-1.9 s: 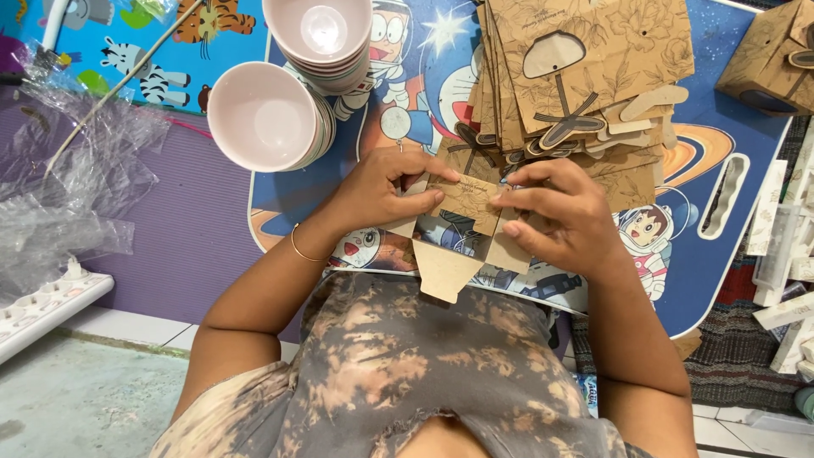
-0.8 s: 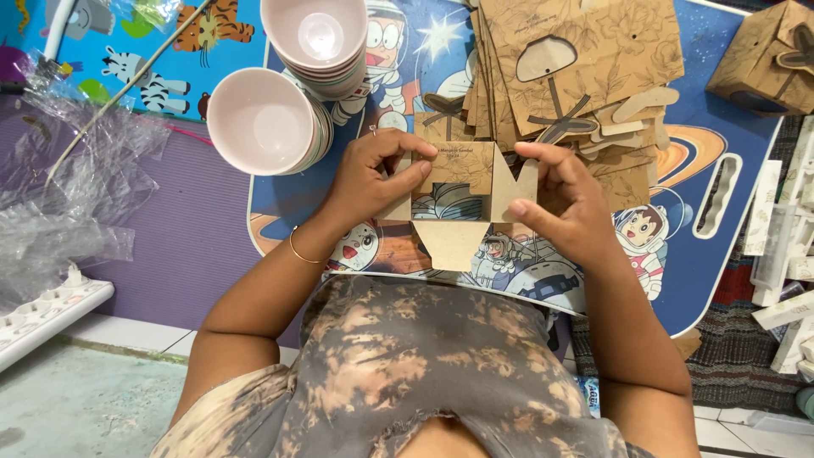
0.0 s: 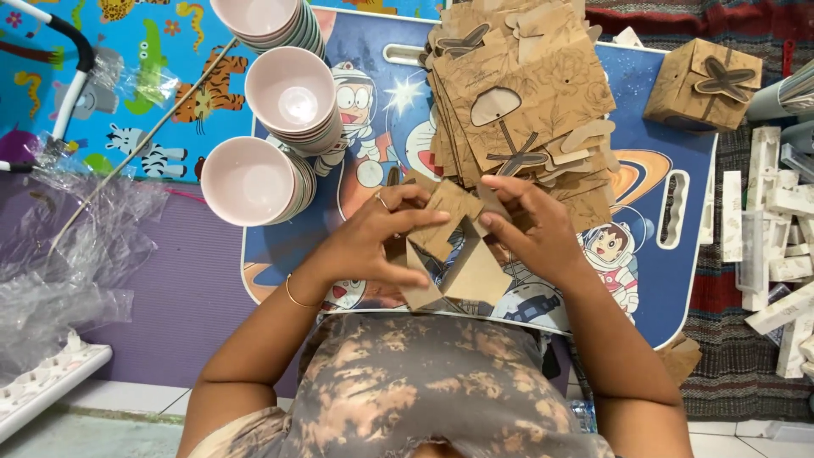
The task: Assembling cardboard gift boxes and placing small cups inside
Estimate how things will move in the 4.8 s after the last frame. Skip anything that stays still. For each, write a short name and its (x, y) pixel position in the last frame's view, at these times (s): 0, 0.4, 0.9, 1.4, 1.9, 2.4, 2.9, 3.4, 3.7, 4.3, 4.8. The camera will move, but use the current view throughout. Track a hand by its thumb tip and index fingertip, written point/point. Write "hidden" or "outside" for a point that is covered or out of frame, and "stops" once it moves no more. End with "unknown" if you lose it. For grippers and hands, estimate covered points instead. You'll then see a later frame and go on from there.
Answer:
brown cardboard gift box: (448, 247) (446, 250) (460, 254) (458, 252) (457, 252) (456, 258) stops
left hand: (429, 290)/(445, 218) (431, 295)/(454, 222) (425, 303)/(462, 230) (432, 282)/(456, 227) (432, 283)/(457, 225) (434, 291)/(458, 233) (431, 301)/(460, 227) (430, 296)/(453, 222) stops
right hand: (484, 220)/(487, 179) (487, 210)/(483, 193) (496, 208)/(490, 187) (499, 214)/(496, 193) (517, 221)/(508, 207) (489, 224)/(491, 201) (482, 224)/(474, 214) (481, 229)/(471, 222) (482, 227)/(472, 220) (481, 234)/(475, 220) (478, 234)/(471, 221)

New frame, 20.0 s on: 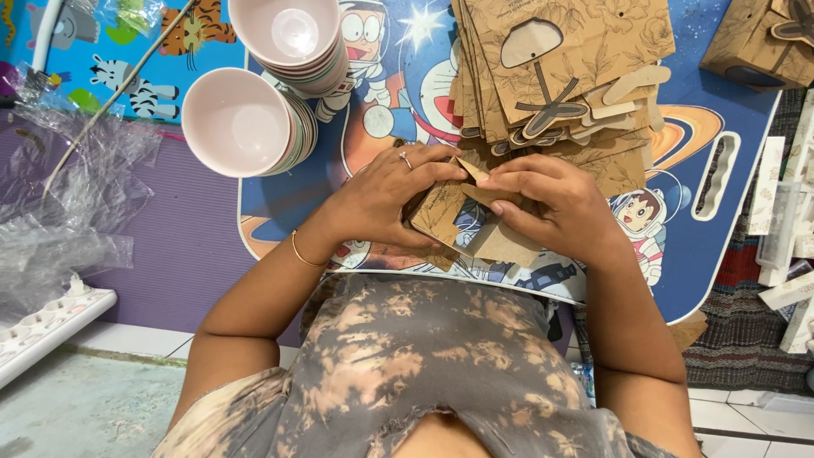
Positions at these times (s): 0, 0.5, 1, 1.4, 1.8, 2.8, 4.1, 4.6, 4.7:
right hand: (490, 204)/(483, 187) (492, 200)/(480, 186) (495, 201)/(481, 187) (487, 208)/(466, 184) (480, 211)/(465, 192) (491, 209)/(475, 203) (488, 204)/(478, 190) (497, 195)/(491, 181) (497, 196)/(491, 181)

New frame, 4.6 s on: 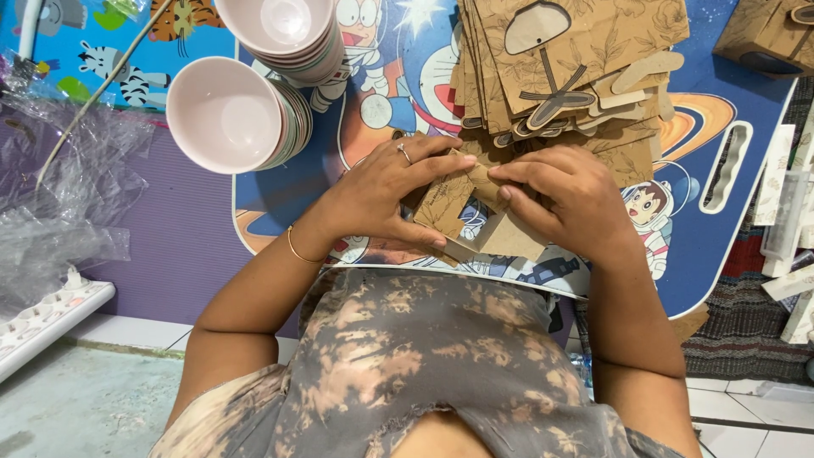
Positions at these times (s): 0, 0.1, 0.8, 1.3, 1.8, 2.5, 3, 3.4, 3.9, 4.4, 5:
brown cardboard gift box: (468, 214) (467, 214) (469, 215) (469, 208) (469, 204) (463, 189) (458, 167) (456, 177) (456, 198) stops
left hand: (447, 250)/(471, 162) (447, 247)/(474, 157) (447, 247)/(473, 160) (453, 251)/(472, 152) (453, 251)/(472, 150) (447, 239)/(461, 133) (443, 216)/(447, 106) (427, 171)/(439, 120) (442, 200)/(447, 148) (443, 197)/(468, 159) (438, 190)/(468, 158)
right hand: (501, 188)/(495, 173) (500, 189)/(494, 173) (502, 188)/(495, 174) (486, 206)/(487, 178) (491, 199)/(488, 169) (508, 209)/(517, 194) (448, 221)/(437, 223) (457, 237)/(462, 231) (465, 225)/(463, 214) (462, 220)/(463, 209) (469, 209)/(469, 207)

